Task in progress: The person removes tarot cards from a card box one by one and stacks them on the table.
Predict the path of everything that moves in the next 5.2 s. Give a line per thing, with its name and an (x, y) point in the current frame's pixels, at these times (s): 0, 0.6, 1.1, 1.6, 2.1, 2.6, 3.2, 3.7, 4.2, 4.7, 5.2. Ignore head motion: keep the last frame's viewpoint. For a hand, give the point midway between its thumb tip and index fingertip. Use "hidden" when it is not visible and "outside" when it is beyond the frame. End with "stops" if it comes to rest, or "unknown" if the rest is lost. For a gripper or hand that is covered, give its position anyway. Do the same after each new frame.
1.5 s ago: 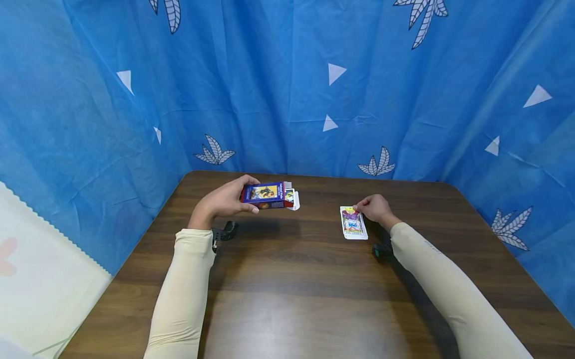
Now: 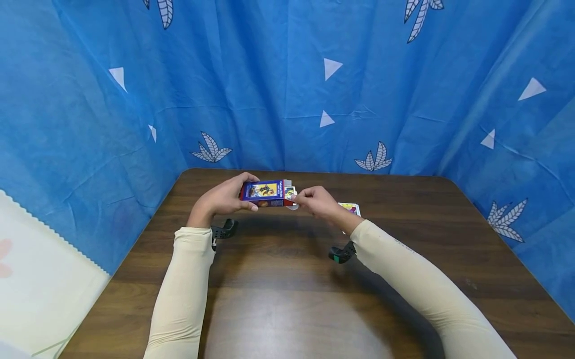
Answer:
blue and white tarot card: (290, 193) (298, 195) (313, 188) (354, 205) (351, 217) stops
tarot card with orange wheel: hidden hidden hidden hidden hidden hidden hidden hidden (291, 197) (304, 192) (342, 196)
right hand: (293, 201) (313, 201) (331, 193) (357, 191) (355, 204) (356, 204) (293, 196) (286, 205) (298, 204) (324, 199) (354, 189)

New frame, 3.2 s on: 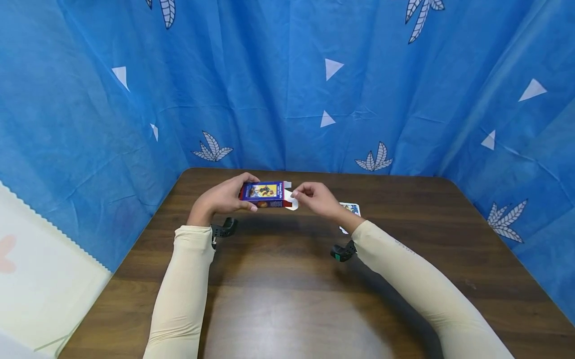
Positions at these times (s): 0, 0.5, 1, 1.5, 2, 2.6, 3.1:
tarot card with orange wheel: hidden hidden (291, 196) (304, 192) (342, 196) (354, 216) (352, 217)
right hand: (294, 196) (287, 205) (298, 204) (325, 198) (354, 189) (358, 203) (358, 206)

